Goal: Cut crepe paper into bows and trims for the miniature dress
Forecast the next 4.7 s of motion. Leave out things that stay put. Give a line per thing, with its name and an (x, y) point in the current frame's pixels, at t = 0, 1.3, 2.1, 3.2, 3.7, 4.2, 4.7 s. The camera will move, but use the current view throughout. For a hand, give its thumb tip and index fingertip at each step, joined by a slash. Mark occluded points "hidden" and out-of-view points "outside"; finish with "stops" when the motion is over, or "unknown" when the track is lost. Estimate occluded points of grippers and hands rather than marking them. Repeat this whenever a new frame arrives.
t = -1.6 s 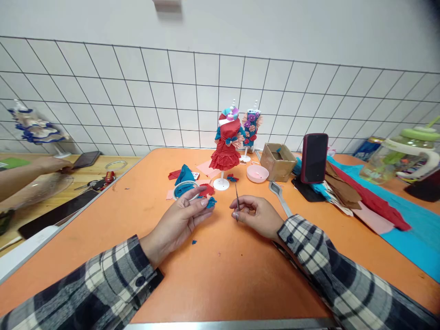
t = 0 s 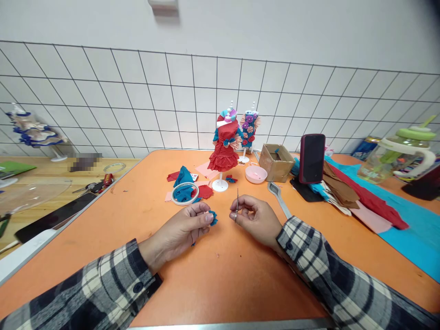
small metal scissors: (237, 205) (235, 221) (234, 234) (229, 233) (227, 231) (228, 238) (229, 236)
teal and pink paper bow: (212, 218) (224, 223) (218, 213) (219, 216) (219, 217) (218, 224) (219, 227)
left hand: (214, 218)/(209, 211) (222, 226)/(220, 223) (217, 216)/(213, 213) (217, 218)/(214, 216) (216, 217)/(219, 208) (218, 221)/(215, 224) (219, 225)/(216, 227)
right hand: (230, 217)/(232, 212) (226, 226)/(226, 220) (227, 245)/(226, 240) (224, 245)/(230, 247) (223, 246)/(225, 247) (223, 257)/(223, 255) (223, 249)/(225, 254)

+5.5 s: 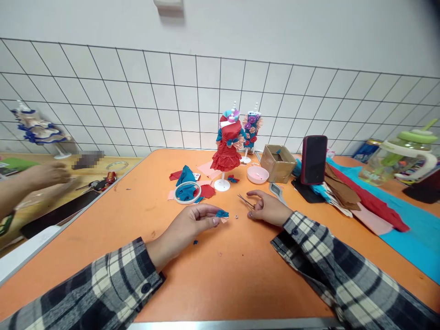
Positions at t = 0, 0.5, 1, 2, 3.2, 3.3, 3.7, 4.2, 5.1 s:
small metal scissors: (250, 204) (246, 213) (238, 208) stops
teal and pink paper bow: (223, 216) (222, 226) (224, 232) (226, 235) (224, 230) (225, 227) stops
left hand: (224, 220)/(226, 215) (225, 228)/(224, 217) (227, 233)/(229, 214) (228, 238)/(226, 209) (225, 229)/(221, 198) (225, 227)/(224, 208) (223, 223)/(224, 225) (224, 223)/(222, 224) (224, 223)/(222, 222)
right hand: (249, 216)/(248, 197) (246, 226)/(248, 208) (236, 217)/(231, 204) (241, 210)/(232, 204) (226, 229)/(229, 229) (226, 225)/(229, 227) (226, 224)/(230, 226) stops

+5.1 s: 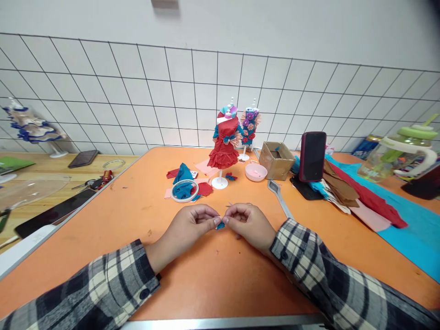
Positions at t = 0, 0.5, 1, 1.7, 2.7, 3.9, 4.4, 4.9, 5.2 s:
teal and pink paper bow: (221, 225) (220, 223) (218, 225) (231, 243) (223, 218) (229, 209) (222, 156) (221, 153) (226, 148)
left hand: (221, 221)/(219, 220) (221, 215)/(220, 213) (218, 217)/(217, 220) (215, 211)/(214, 211) (222, 220)/(218, 210) (217, 222)/(216, 208) (217, 178)/(216, 179) (218, 180)/(219, 185) (218, 181)/(219, 187)
right hand: (223, 219)/(226, 222) (222, 221)/(225, 223) (222, 227)/(221, 223) (236, 244)/(226, 239) (223, 220)/(227, 218) (229, 207)/(233, 208) (226, 153)/(236, 153) (222, 152)/(233, 157) (227, 148)/(239, 154)

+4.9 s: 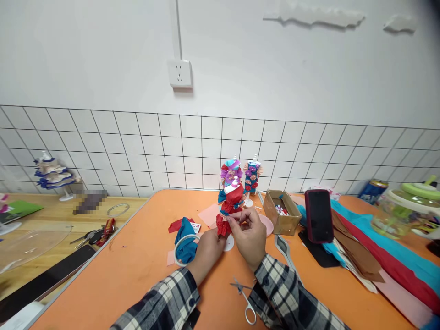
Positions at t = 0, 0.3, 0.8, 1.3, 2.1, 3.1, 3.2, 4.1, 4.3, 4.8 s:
teal and pink paper bow: (229, 217) (234, 212) (237, 212) (234, 212) (227, 226) (235, 215) (235, 216) (237, 215) (238, 215) (236, 219)
miniature mannequin in red dress: (229, 209) (231, 210) (233, 213) (233, 214) (229, 217) (231, 219) (231, 219) (234, 218) (234, 218) (232, 221)
left hand: (224, 235)/(225, 240) (224, 236)/(226, 243) (225, 241)/(229, 246) (226, 241)/(230, 247) (224, 241)/(228, 248) (224, 243)/(227, 249) stops
right hand: (230, 216)/(241, 222) (235, 212)/(246, 219) (240, 214)/(244, 219) (241, 215)/(236, 212) (233, 227)/(238, 214) (237, 218)/(244, 215) (239, 215)/(248, 212) (245, 217)/(240, 217) (244, 216)/(241, 215) (241, 224)/(239, 218)

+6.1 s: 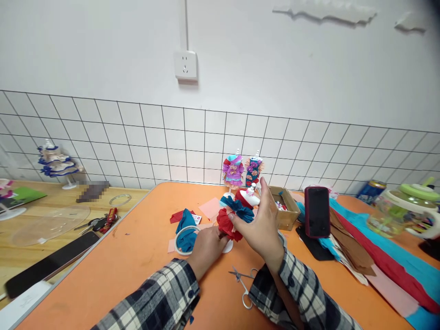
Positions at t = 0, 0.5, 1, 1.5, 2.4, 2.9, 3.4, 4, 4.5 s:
miniature mannequin in red dress: (236, 214) (240, 215) (241, 214) (239, 216) (228, 205) (231, 209) (230, 211) (234, 212) (234, 212)
left hand: (226, 236)/(226, 242) (225, 236)/(227, 241) (226, 236)/(227, 242) (227, 235)/(227, 242) (222, 229)/(225, 231) (226, 234)/(229, 236) stops
right hand: (234, 213)/(260, 179) (246, 211)/(257, 180) (247, 208)/(259, 186) (243, 211)/(241, 205) (262, 253)/(251, 243) (259, 229)/(256, 218) (254, 220)/(246, 209) (250, 215)/(245, 204) (250, 214)/(246, 206)

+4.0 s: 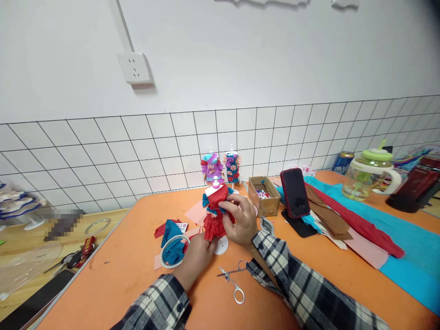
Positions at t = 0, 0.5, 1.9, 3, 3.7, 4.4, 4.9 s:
small metal scissors: (233, 279) (233, 279) (233, 279) (233, 279) (228, 284) (236, 265) (236, 261)
left hand: (214, 238)/(217, 241) (214, 239)/(217, 241) (214, 238)/(215, 242) (213, 234)/(215, 235) (212, 233)/(209, 234) (167, 262)/(172, 257) (171, 254)/(174, 256)
right hand: (228, 213)/(220, 205) (228, 213)/(221, 207) (229, 209)/(226, 209) (244, 205)/(247, 188) (235, 275)/(235, 267) (245, 262)/(238, 261) (244, 255)/(239, 255)

